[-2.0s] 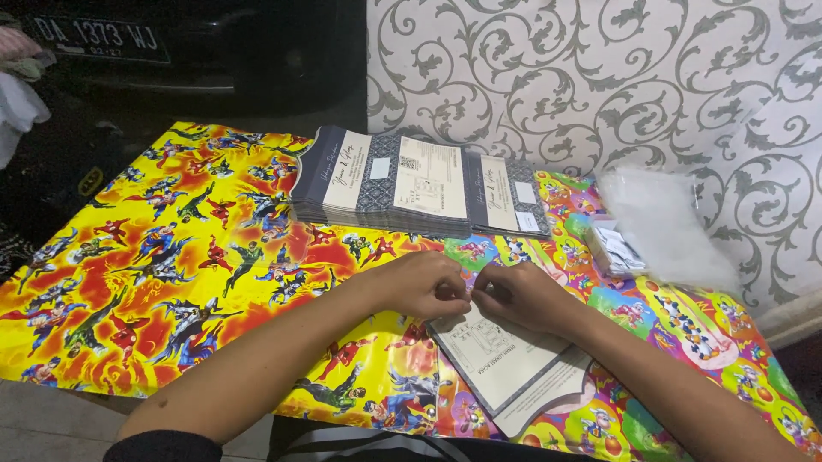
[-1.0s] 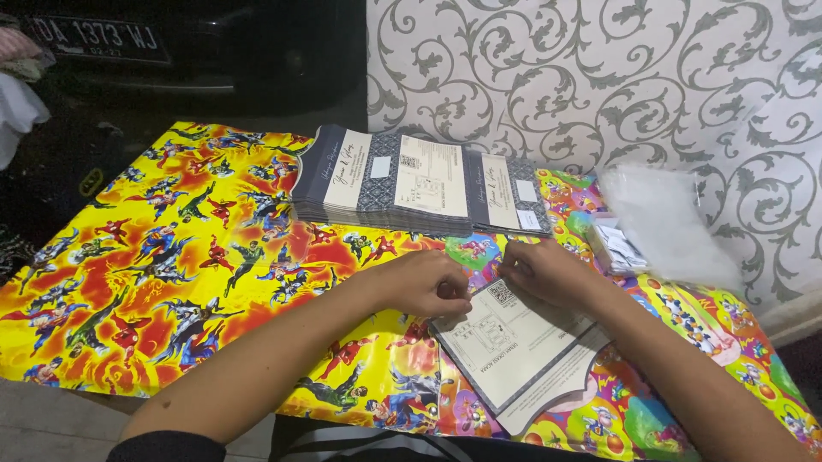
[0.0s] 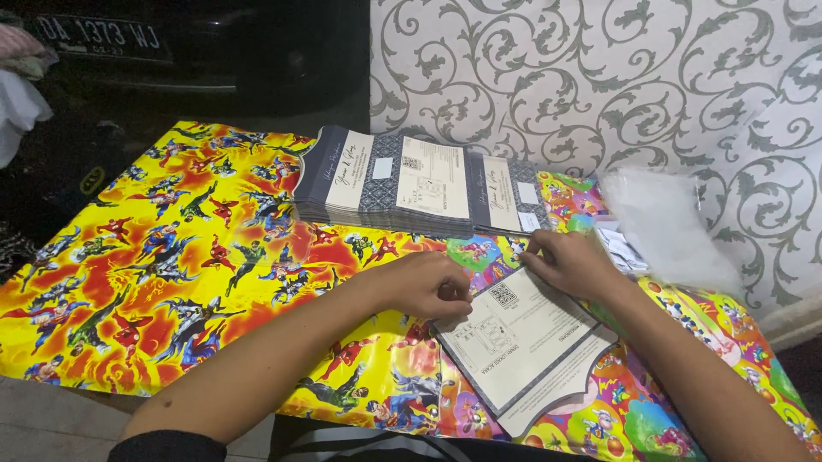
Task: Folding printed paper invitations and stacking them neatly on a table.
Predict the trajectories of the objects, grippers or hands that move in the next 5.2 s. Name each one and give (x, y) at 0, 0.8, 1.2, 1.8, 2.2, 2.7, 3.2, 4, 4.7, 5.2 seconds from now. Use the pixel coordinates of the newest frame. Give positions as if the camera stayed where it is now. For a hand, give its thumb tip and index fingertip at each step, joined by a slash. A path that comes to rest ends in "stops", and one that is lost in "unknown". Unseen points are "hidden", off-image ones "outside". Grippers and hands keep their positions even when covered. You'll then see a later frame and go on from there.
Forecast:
navy and cream printed invitation: (523, 346) (522, 347) (523, 346) (523, 345) (523, 345) (522, 346) (520, 344) (422, 342) (424, 311) (431, 314)
left hand: (474, 306)/(470, 308) (472, 305)/(469, 307) (471, 305)/(469, 307) (469, 311)/(467, 306) (467, 311)/(469, 304) (466, 311)/(470, 302) (466, 303)/(469, 300) (449, 276)/(443, 266) (460, 351)/(484, 292) (463, 364)/(481, 304)
right hand: (524, 259)/(528, 255) (522, 261)/(528, 257) (527, 254)/(533, 254) (529, 256)/(532, 252) (512, 267)/(517, 263) (513, 266)/(520, 263) (512, 267)/(530, 269) (467, 329)/(487, 332) (464, 342)/(477, 343) (475, 349)/(486, 360)

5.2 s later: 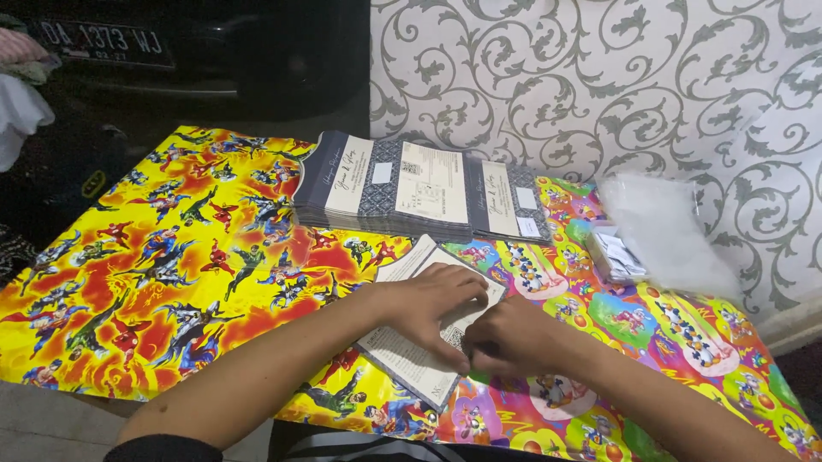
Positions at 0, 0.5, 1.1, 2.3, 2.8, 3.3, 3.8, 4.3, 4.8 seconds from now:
right hand: (473, 354)/(485, 364) (488, 310)/(502, 318) (506, 287)/(502, 280) (497, 305)/(501, 309) (479, 338)/(482, 345) (486, 316)/(489, 323) (503, 291)/(509, 295) (504, 289)/(515, 290) (484, 324)/(487, 327)

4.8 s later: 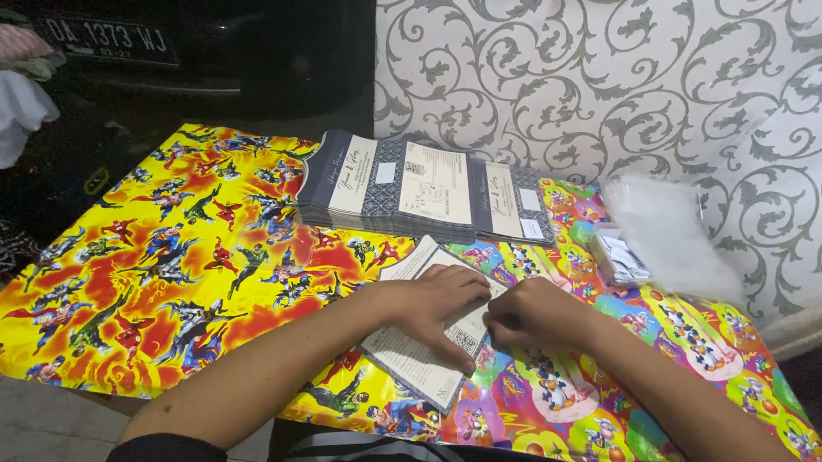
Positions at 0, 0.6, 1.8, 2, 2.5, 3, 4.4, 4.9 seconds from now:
navy and cream printed invitation: (435, 321) (445, 343) (495, 337) (494, 336) (493, 339) (489, 331) (452, 360) (469, 348)
left hand: (472, 372)/(484, 299) (490, 348)/(473, 296) (474, 298)/(468, 279) (474, 299)/(467, 278) (474, 301)/(468, 281) (476, 275)/(461, 265) (468, 291)/(451, 268) (466, 295)/(452, 287)
right hand: (487, 325)/(490, 328) (492, 313)/(490, 310) (504, 287)/(492, 286) (532, 291)/(515, 293) (547, 282)/(543, 283) (507, 312)/(507, 302) (471, 334)/(474, 315) (481, 307)/(485, 296)

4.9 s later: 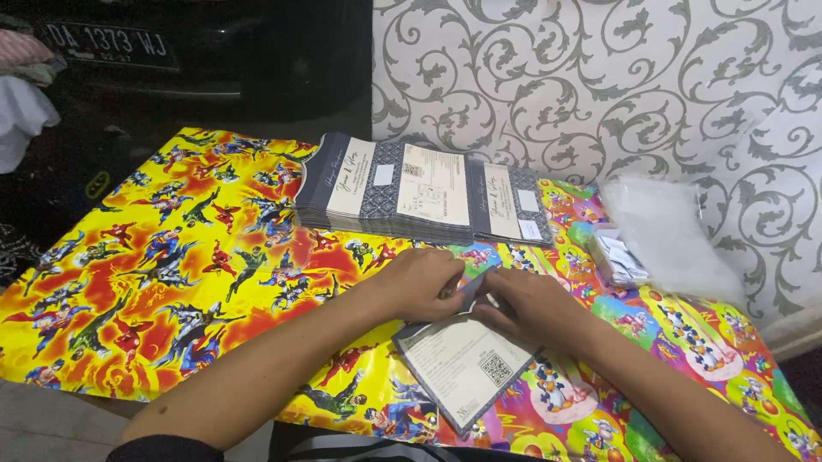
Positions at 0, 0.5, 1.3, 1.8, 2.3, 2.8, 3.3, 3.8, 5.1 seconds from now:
navy and cream printed invitation: (467, 349) (486, 335) (484, 337) (483, 337) (485, 338) (486, 337) (485, 336) (484, 336) (461, 329)
left hand: (464, 296)/(449, 288) (434, 318)/(446, 294) (444, 312)/(458, 300) (445, 314)/(461, 291) (446, 313)/(463, 292) (445, 312)/(464, 290) (445, 314)/(463, 292) (460, 309)/(468, 289) (442, 291)/(462, 284)
right hand: (479, 308)/(483, 297) (486, 291)/(496, 285) (482, 299)/(486, 284) (471, 310)/(465, 288) (476, 294)/(469, 286) (501, 272)/(508, 283) (510, 283)/(514, 288) (496, 290)/(509, 292) (489, 304)/(521, 302)

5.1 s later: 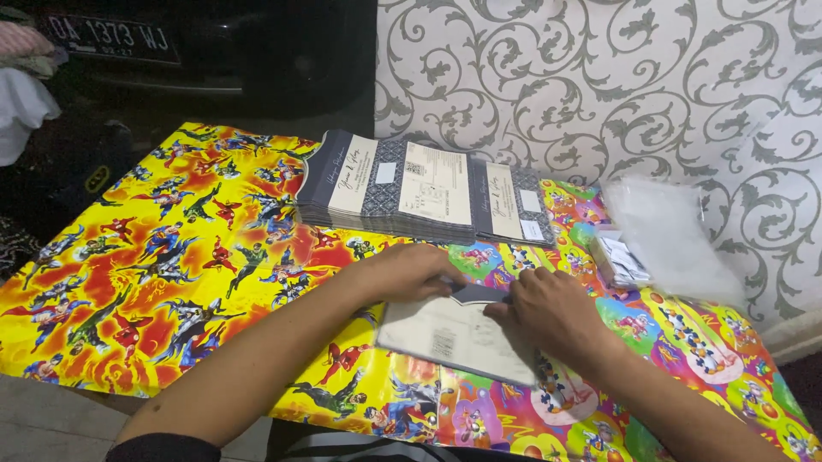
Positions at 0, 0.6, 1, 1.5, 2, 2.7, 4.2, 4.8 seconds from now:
navy and cream printed invitation: (462, 329) (426, 323) (422, 329) (430, 331) stops
left hand: (444, 290)/(464, 283) (455, 319)/(454, 303) (454, 333)/(465, 306) (464, 342)/(478, 292) (461, 347)/(489, 276) (462, 347)/(489, 276) (464, 348)/(482, 290) (466, 348)/(482, 297)
right hand: (491, 304)/(523, 302) (459, 353)/(482, 355) (474, 348)/(473, 335) (477, 314)/(478, 309) (482, 311)/(481, 306) (477, 324)/(477, 323) (496, 275)/(482, 266) (494, 276)/(484, 269)

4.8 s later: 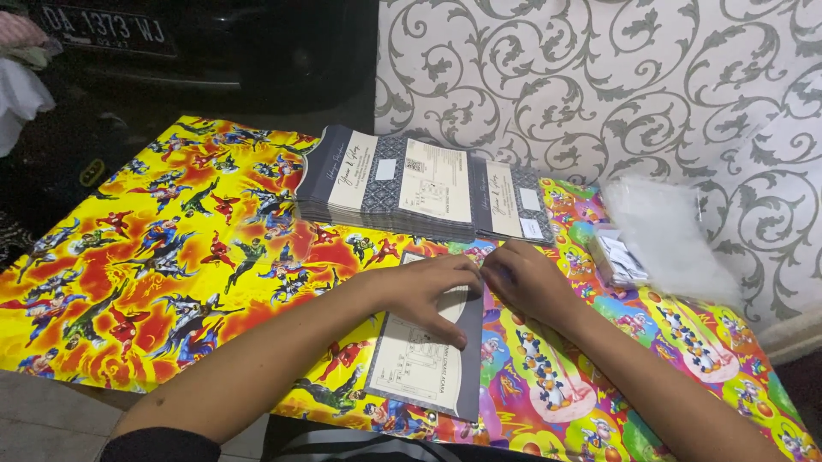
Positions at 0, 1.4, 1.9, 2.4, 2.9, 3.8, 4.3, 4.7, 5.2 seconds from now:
navy and cream printed invitation: (428, 332) (428, 333) (428, 332) (428, 332) (429, 336) (434, 347) (483, 332) (517, 338) (512, 348)
left hand: (465, 345)/(482, 295) (464, 344)/(475, 298) (464, 345)/(475, 299) (464, 344)/(485, 295) (469, 351)/(491, 306) (467, 355)/(483, 307) (505, 291)/(504, 265) (470, 303)/(491, 281) (477, 331)/(486, 315)
right hand: (493, 274)/(483, 267) (486, 284)/(482, 272) (478, 300)/(479, 273) (478, 292)/(479, 270) (489, 281)/(482, 266) (491, 284)/(469, 260) (508, 260)/(495, 257) (519, 249)/(513, 240) (504, 268)/(499, 266)

